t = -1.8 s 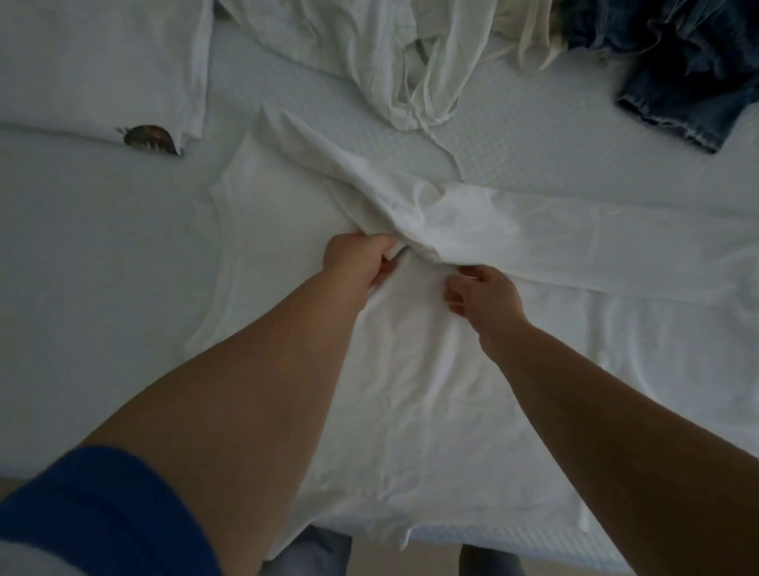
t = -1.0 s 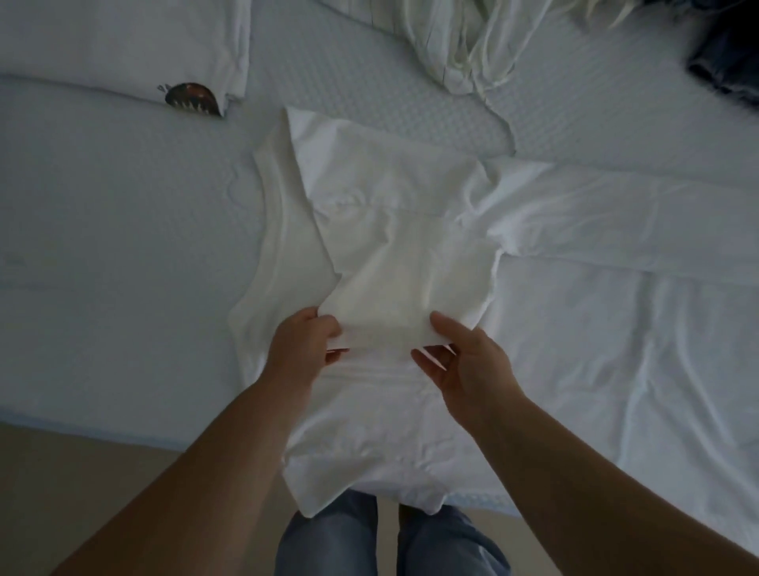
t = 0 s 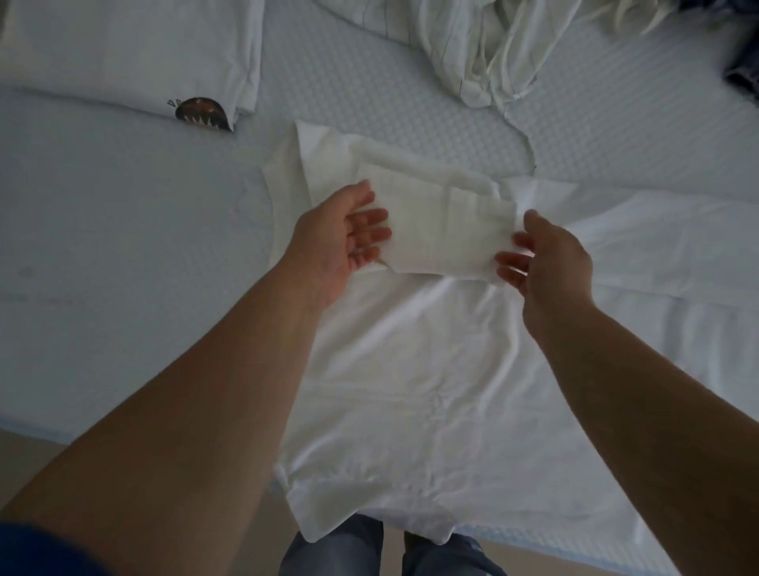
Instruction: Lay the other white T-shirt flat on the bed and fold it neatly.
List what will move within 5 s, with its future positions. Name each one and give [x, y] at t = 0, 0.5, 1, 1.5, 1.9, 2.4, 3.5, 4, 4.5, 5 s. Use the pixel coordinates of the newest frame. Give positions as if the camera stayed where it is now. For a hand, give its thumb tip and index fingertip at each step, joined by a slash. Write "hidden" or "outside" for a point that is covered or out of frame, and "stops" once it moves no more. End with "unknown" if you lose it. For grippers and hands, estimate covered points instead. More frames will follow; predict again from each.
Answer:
white T-shirt with colorful print: [540, 344] [516, 330] [520, 326] [522, 328] [515, 332] [510, 331] [501, 360] [514, 373] [529, 306] [527, 285]
left hand: [369, 186]/[379, 200] [325, 124]/[315, 148] [321, 153]/[307, 157] [332, 237]/[328, 227] [331, 205]/[313, 176] [306, 179]/[271, 121] [299, 482]/[304, 484] [311, 491]/[324, 487] [325, 271]/[352, 275] [354, 252]/[346, 219]
right hand: [524, 211]/[517, 218] [431, 253]/[444, 217] [464, 270]/[491, 231] [495, 253]/[497, 256] [494, 265]/[501, 278] [427, 237]/[448, 185] [450, 513]/[458, 523] [448, 536]/[446, 557] [492, 283]/[499, 303] [474, 288]/[480, 268]

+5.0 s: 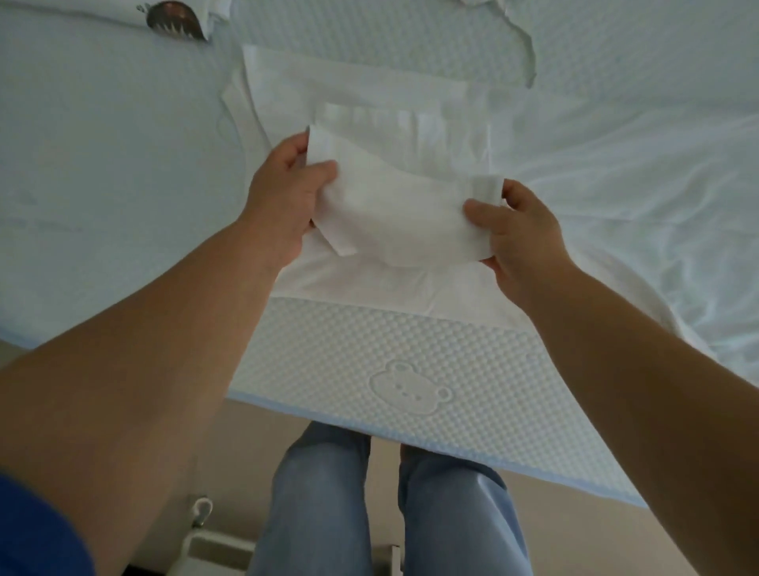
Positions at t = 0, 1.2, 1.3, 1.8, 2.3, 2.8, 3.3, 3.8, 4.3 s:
white T-shirt with colorful print: [522, 208] [554, 226] [554, 226] [580, 220] [685, 225] [605, 191] [554, 214] stops
left hand: [334, 168]/[326, 132] [451, 289]/[454, 282] [507, 299]/[510, 281] [672, 352]/[700, 308] outside outside outside [678, 332]/[693, 267] [326, 292]/[289, 263]
right hand: [462, 207]/[468, 185] [605, 401]/[637, 389] [654, 423]/[703, 414] [753, 433]/[742, 418] outside outside outside [756, 329]/outside [502, 327]/[519, 277]

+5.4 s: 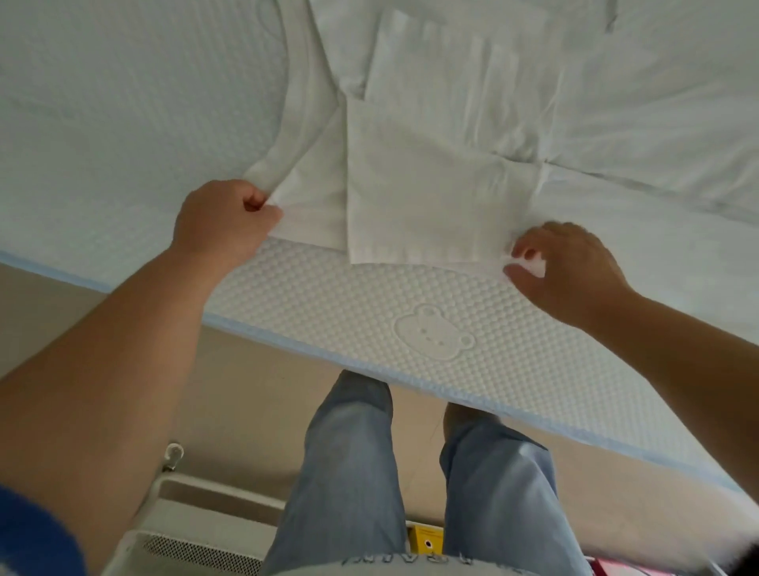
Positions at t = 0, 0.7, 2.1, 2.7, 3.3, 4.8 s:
white T-shirt with colorful print: [599, 176] [576, 167] [564, 182] [579, 184] stops
left hand: [278, 206]/[271, 214] [262, 231]/[237, 234] [349, 144]/[343, 159] [429, 189]/[427, 167] [561, 227]/[554, 201] [712, 168]/[704, 130]
right hand: [505, 268]/[513, 255] [508, 181]/[527, 144] [486, 190]/[499, 203] [492, 177]/[491, 183] [683, 270]/[680, 267] outside

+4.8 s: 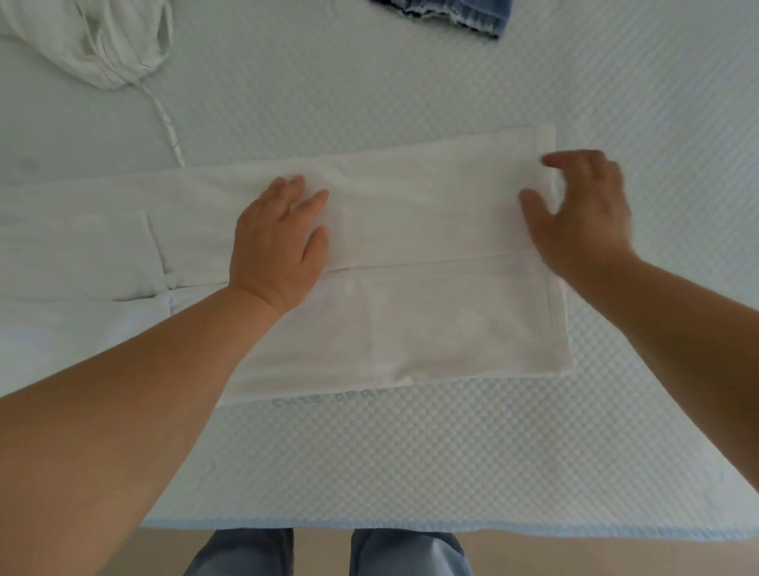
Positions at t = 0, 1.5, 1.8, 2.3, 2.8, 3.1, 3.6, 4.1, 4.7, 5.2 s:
white T-shirt with colorful print: [219, 283] [207, 283] [170, 283] [178, 281] [172, 279] [164, 285] [171, 282] [127, 298] outside [68, 283]
left hand: [322, 228]/[316, 195] [167, 294]/[170, 293] [99, 270]/[156, 289] [140, 299]/[141, 295] [134, 307]/[119, 259] [221, 333]/[205, 275] [216, 312]/[177, 254] [188, 374]/[162, 317] outside outside
right hand: [525, 190]/[549, 160] [268, 223]/[295, 196] [82, 317]/[123, 250] [297, 334]/[336, 279] [322, 330]/[353, 309] [317, 217]/[349, 223] [327, 220]/[340, 248] [144, 287]/[158, 253] outside outside

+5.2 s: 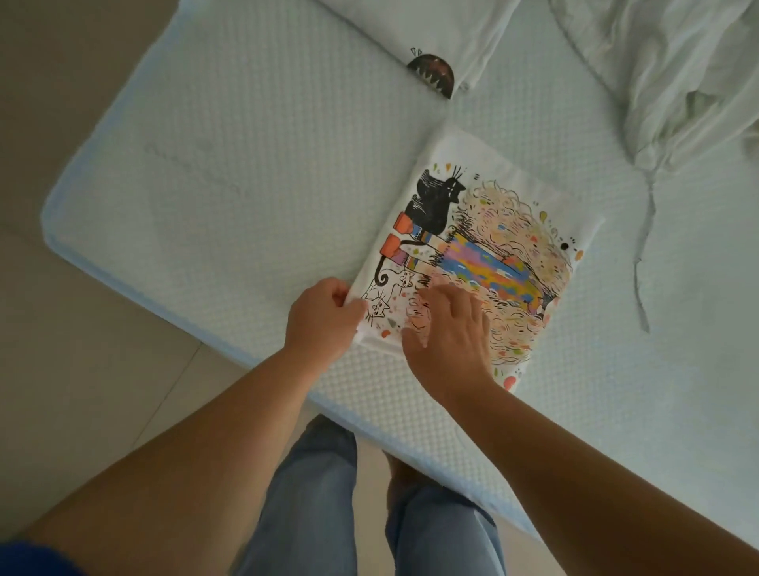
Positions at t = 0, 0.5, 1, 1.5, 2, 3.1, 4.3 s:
white T-shirt with colorful print: [474, 255] [482, 266] [558, 294] [503, 302] [503, 299] outside outside
left hand: [363, 298]/[359, 301] [382, 309]/[376, 316] [382, 261]/[424, 277] [451, 257]/[442, 275] [428, 271]/[416, 278] outside outside
right hand: [402, 321]/[421, 286] [411, 345]/[431, 287] [545, 330]/[540, 300] [587, 299]/[582, 295] [561, 323]/[561, 313] outside [514, 82]/[543, 82]

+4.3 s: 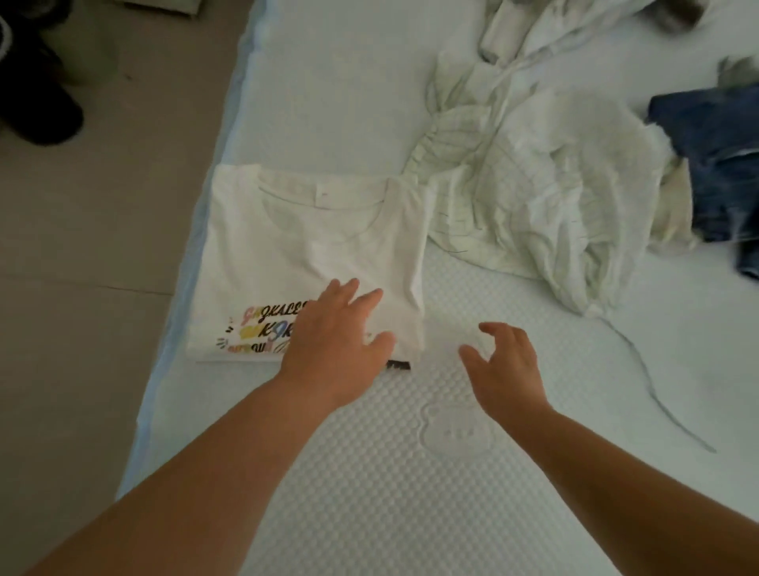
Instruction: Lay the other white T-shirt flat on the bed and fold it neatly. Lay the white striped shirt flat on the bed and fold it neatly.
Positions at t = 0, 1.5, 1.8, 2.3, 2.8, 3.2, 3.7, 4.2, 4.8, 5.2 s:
white striped shirt: [546, 184] outside outside outside outside outside outside outside outside outside

